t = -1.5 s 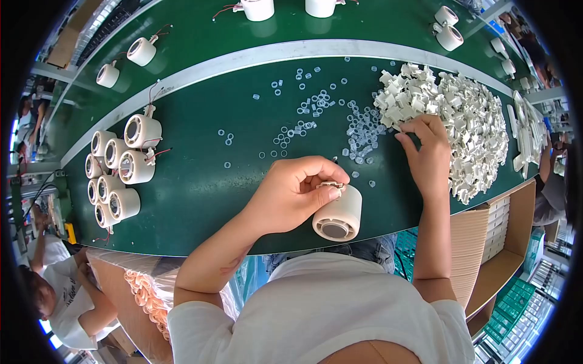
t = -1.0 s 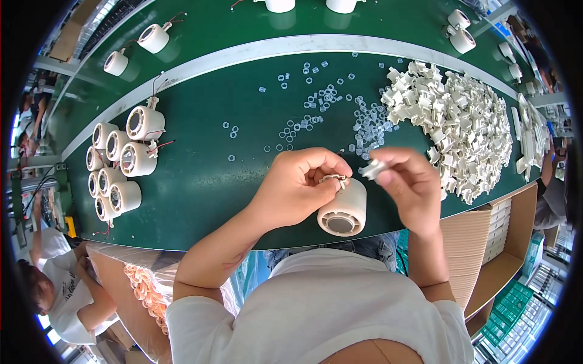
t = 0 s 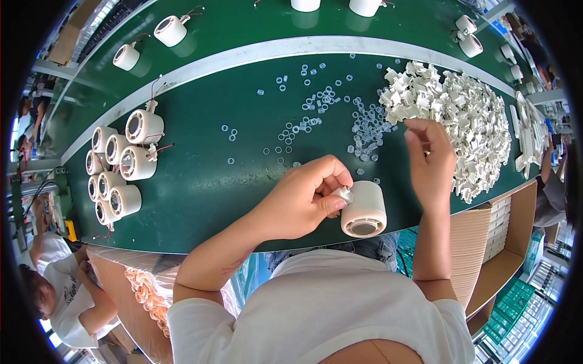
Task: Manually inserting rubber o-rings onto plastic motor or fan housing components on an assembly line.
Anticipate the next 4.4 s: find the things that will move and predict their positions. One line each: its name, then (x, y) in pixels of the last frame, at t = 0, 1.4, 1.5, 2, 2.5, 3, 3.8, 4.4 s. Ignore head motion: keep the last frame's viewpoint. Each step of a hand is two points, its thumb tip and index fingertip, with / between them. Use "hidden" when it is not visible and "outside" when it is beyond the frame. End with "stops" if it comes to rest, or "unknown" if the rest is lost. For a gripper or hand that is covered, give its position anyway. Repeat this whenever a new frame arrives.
white cylindrical fan housing: (363, 209) (366, 200) (366, 201) (365, 203) (360, 210) (329, 141) (319, 150) (330, 178)
small white plastic cover: (343, 196) (348, 204) (348, 204) (346, 200) (338, 213) (341, 185) hidden hidden
left hand: (339, 203)/(346, 184) (344, 218)/(345, 194) (344, 222)/(344, 196) (339, 215)/(339, 198) (332, 218)/(337, 206) (331, 189)/(339, 159) (323, 189)/(318, 146) (327, 198)/(329, 176)
right hand: (407, 139)/(405, 128) (386, 185)/(392, 181) (386, 185)/(393, 181) (377, 198)/(390, 189) (370, 217)/(385, 209) (404, 190)/(420, 181) (348, 192)/(349, 183) (335, 199)/(336, 168)

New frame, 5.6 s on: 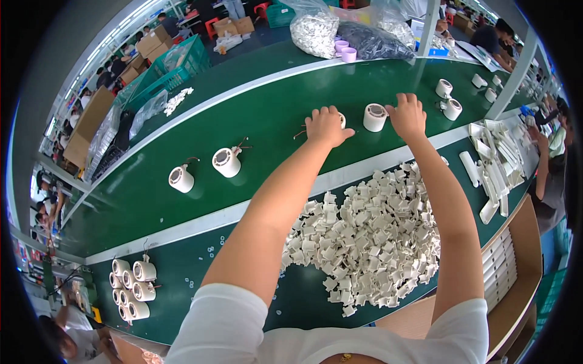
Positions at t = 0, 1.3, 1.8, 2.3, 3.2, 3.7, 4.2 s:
white cylindrical fan housing: (181, 178) (181, 178) (181, 178) (248, 138) (293, 316) (298, 333) (294, 327)
white cylindrical fan housing: (374, 117) (372, 107) (181, 245) (159, 274) stops
white cylindrical fan housing: (226, 162) (188, 283) (165, 289) (164, 293) (159, 300) stops
white cylindrical fan housing: (336, 121) hidden (146, 301) stops
left hand: (348, 129)/(331, 116) (191, 291)/(171, 282) (170, 288)/(145, 292) (161, 291)/(143, 294) (266, 310)/(268, 294) (273, 324)/(275, 316) (267, 322)/(271, 317)
right hand: (384, 111)/(399, 98) (355, 100)/(357, 86) (192, 245)/(171, 234) (224, 148)/(226, 126) (282, 325)/(283, 307) (278, 311)/(277, 312) (274, 306)/(273, 307)

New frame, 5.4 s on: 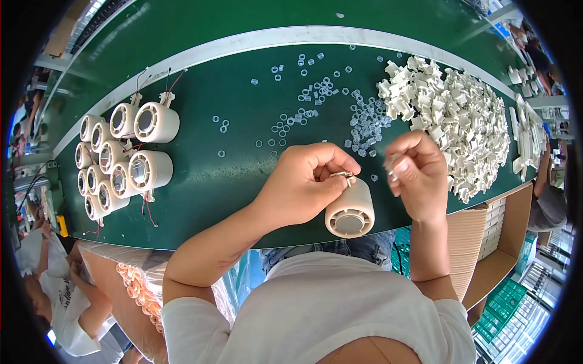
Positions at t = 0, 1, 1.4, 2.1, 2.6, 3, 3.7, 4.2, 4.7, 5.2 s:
white cylindrical fan housing: (349, 209) (369, 207) (372, 212) (317, 107) (357, 144) (359, 1) (449, 25) stops
white cylindrical fan housing: (157, 122) (157, 122) (157, 122) (157, 122) (157, 122) (222, 145) (349, 193) (342, 218) (339, 216) (335, 213)
small white plastic cover: (393, 169) (352, 191) (347, 210) (347, 152) hidden hidden hidden hidden hidden hidden
left hand: (339, 183)/(352, 173) (348, 199)/(351, 186) (341, 214)/(344, 201) (338, 163)/(343, 133) (348, 180)/(352, 156) (192, 112)/(163, 83) (352, 202)/(346, 162) (347, 194)/(350, 178) (348, 195)/(357, 185) (331, 188)/(347, 181)
right hand: (393, 158)/(397, 154) (362, 139)/(355, 126) (326, 117)/(325, 110) (366, 164)/(371, 155) (352, 164)/(357, 129) (358, 20)/outside (362, 161)/(357, 143) (366, 168)/(362, 175) (353, 169)/(355, 168) (423, 133)/(418, 115)

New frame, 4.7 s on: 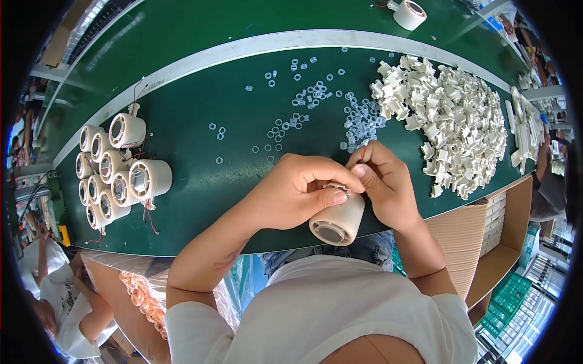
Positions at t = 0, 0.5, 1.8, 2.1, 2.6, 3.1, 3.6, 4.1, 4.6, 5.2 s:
white cylindrical fan housing: (337, 218) (333, 215) (362, 211) (358, 217) (273, 107) (328, 137) (344, 40) (408, 13) stops
white cylindrical fan housing: (150, 178) (150, 178) (150, 178) (150, 178) (150, 178) (150, 178) (150, 178) (195, 167) (370, 213) (347, 225)
small white plastic cover: hidden (411, 124) (339, 202) (335, 213) (317, 145) hidden hidden hidden hidden hidden
left hand: (344, 197)/(353, 187) (327, 191)/(343, 183) (340, 209)/(342, 196) (326, 219)/(333, 204) (308, 158)/(313, 130) (330, 172)/(332, 153) (211, 141)/(180, 129) (211, 188)/(188, 143) (352, 246)/(364, 245) (350, 201)/(355, 189)
right hand: (349, 171)/(351, 170) (418, 131)/(412, 114) (366, 101)/(361, 92) (360, 111)/(354, 105) (365, 139)/(367, 129) (342, 168)/(344, 150) (341, 60)/(341, 6) (372, 37)/(369, 27) (369, 175)/(364, 177) (371, 188)/(367, 189)

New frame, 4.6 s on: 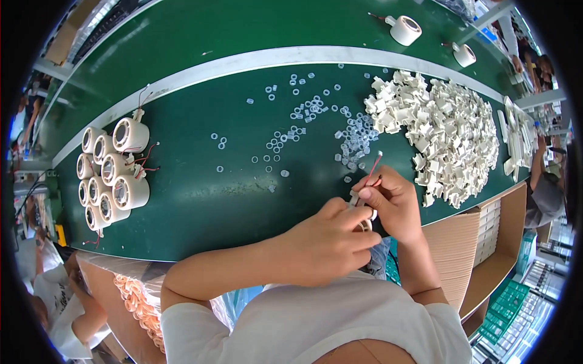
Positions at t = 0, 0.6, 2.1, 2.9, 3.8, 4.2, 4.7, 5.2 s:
white cylindrical fan housing: (363, 221) (342, 233) (340, 227) (345, 226) (364, 236) (315, 143) (343, 169) (362, 27)
white cylindrical fan housing: (130, 192) (130, 192) (130, 192) (130, 192) (130, 192) (130, 192) (130, 192) (148, 193)
small white plastic cover: hidden hidden (373, 190) (341, 203) (341, 231) (339, 181) hidden hidden
left hand: (347, 253)/(358, 252) (344, 209)/(349, 198) (333, 203)/(346, 195) (330, 205)/(351, 196) (337, 237)/(343, 222) (332, 191)/(339, 174) (340, 199)/(342, 180) (164, 177)/(135, 145)
right hand: (362, 185)/(357, 187) (364, 196)/(360, 198) (371, 199)/(368, 178) (355, 202)/(345, 197) (385, 147)/(384, 137) (368, 187)/(374, 180) (347, 198)/(345, 168) (355, 31)/(367, 6)

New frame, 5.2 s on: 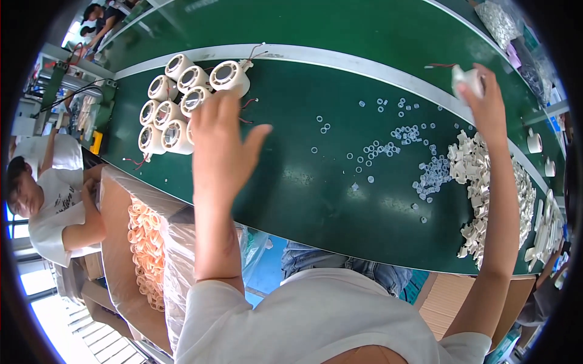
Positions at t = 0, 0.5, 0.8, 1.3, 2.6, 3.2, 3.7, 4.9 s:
white cylindrical fan housing: (467, 84) (492, 96) stops
white cylindrical fan housing: (235, 140) (257, 151) (402, 233) (396, 251) (390, 241) (396, 238) (411, 234) (419, 191)
small white plastic cover: hidden hidden hidden hidden (437, 215) (399, 217) (386, 226) hidden
left hand: (257, 133)/(244, 90) (272, 167)/(249, 127) (394, 234)/(408, 206) (404, 231)/(407, 224) (392, 219)/(406, 215) (395, 218)/(409, 211) (381, 232)/(387, 226) (405, 207)/(409, 189)
right hand: (460, 85)/(475, 66) (442, 155)/(439, 144) (419, 210)/(417, 197) (424, 215)/(419, 219) (439, 219)/(444, 213) (411, 218)/(403, 214) (434, 145)/(434, 139) (411, 205)/(423, 185)

